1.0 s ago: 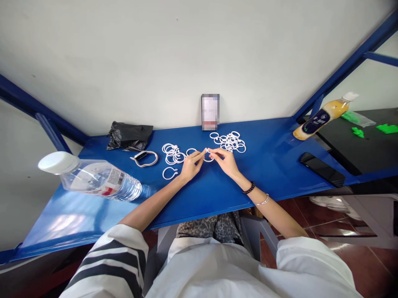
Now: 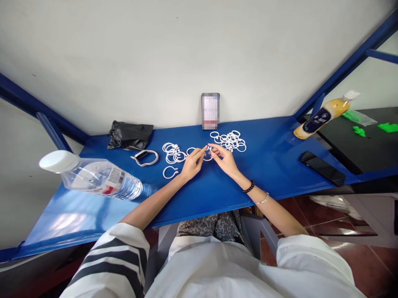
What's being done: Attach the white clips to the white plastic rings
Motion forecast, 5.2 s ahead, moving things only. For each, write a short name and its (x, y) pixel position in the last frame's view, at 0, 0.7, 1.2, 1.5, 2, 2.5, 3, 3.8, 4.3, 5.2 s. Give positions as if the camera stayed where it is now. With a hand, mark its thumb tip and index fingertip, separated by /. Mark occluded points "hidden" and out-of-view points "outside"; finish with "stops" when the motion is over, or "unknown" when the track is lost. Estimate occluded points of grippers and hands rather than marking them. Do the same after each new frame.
left hand: (203, 155)/(210, 146) (210, 159)/(209, 152) (207, 156)/(206, 158) (204, 153)/(205, 159) (205, 152)/(206, 159) (206, 153)/(206, 160) (210, 157)/(209, 152) (211, 159)/(209, 153) (211, 158)/(208, 152) (211, 160)/(208, 150)
right hand: (211, 153)/(207, 145) (212, 150)/(212, 142) (213, 148)/(210, 147) (211, 152)/(210, 147) (214, 149)/(211, 146) (213, 149)/(213, 149) (213, 150)/(215, 152) (212, 151)/(217, 155) (212, 150)/(210, 150) (213, 150)/(210, 150)

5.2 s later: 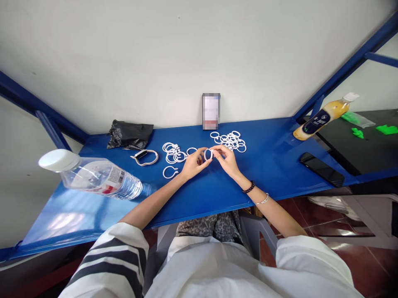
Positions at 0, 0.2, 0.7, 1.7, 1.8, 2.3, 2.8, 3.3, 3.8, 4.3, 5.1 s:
left hand: (211, 160)/(209, 150) (211, 158)/(206, 150) (207, 155)/(205, 154) (206, 155)/(208, 149) (206, 155)/(208, 150) (206, 155)/(208, 149) (207, 154)/(207, 155) (203, 152)/(204, 155) stops
right hand: (213, 150)/(210, 150) (210, 152)/(209, 148) (213, 149)/(212, 150) (211, 151)/(207, 150) (212, 152)/(207, 151) (211, 153)/(206, 152) (210, 153)/(208, 149) (206, 159)/(205, 149) (206, 159)/(206, 148) (207, 159)/(206, 148) (213, 149)/(209, 148)

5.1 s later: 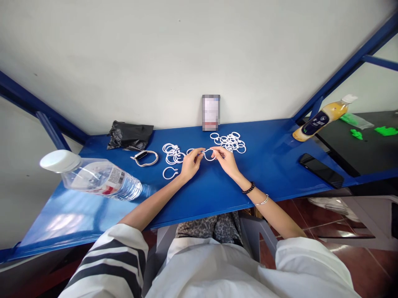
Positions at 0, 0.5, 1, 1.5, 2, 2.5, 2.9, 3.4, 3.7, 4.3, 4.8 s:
left hand: (204, 153)/(206, 150) (204, 153)/(204, 152) (202, 151)/(202, 154) (203, 153)/(202, 159) (205, 155)/(205, 153) (205, 155)/(205, 152) (205, 155)/(206, 153) (204, 155)/(206, 154) (204, 155)/(206, 154) (208, 157)/(207, 156) (205, 154)/(205, 154)
right hand: (213, 150)/(209, 149) (213, 150)/(212, 150) (206, 158)/(206, 159) (207, 158)/(204, 150) (206, 157)/(205, 150) (206, 156)/(208, 154) (207, 156)/(209, 155) (207, 156)/(208, 155) (207, 157)/(209, 151) (209, 160)/(208, 155) (211, 152)/(209, 158)

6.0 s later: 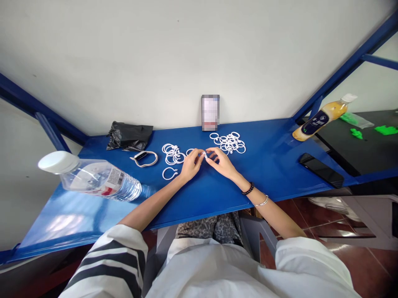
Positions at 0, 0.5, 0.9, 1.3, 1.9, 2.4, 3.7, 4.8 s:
left hand: (204, 154)/(205, 155) (204, 154)/(206, 154) (205, 155)/(206, 150) (204, 154)/(205, 156) (205, 154)/(206, 156) (209, 158)/(206, 150) (210, 159)/(206, 147) (211, 160)/(207, 155)
right hand: (206, 158)/(205, 152) (205, 162)/(204, 151) (206, 160)/(208, 151) (208, 157)/(206, 154) (209, 155)/(206, 154) (214, 149)/(213, 148) (211, 152)/(210, 151) (211, 152)/(212, 155)

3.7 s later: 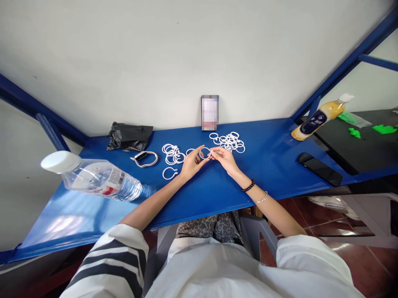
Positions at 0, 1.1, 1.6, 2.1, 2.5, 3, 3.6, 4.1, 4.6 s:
left hand: (210, 159)/(205, 146) (211, 159)/(207, 155) (210, 159)/(206, 156) (211, 160)/(205, 151) (211, 160)/(204, 151) (209, 158)/(204, 150) (204, 156)/(207, 150) stops

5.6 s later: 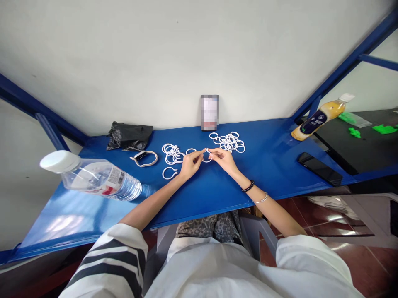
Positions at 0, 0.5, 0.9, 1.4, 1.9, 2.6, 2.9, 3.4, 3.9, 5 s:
left hand: (204, 155)/(207, 150) (204, 155)/(207, 150) (205, 155)/(208, 149) (209, 160)/(209, 156) (211, 161)/(207, 161) (210, 159)/(204, 159) (209, 158)/(203, 160) (214, 156)/(212, 167) (209, 149)/(207, 164) (208, 158)/(198, 164)
right hand: (209, 154)/(206, 151) (209, 155)/(207, 151) (210, 153)/(208, 148) (212, 150)/(214, 148) (212, 150)/(214, 149) (211, 151)/(212, 153) (210, 152)/(213, 154) (214, 151)/(215, 153) (216, 152)/(217, 154) (207, 155)/(208, 155)

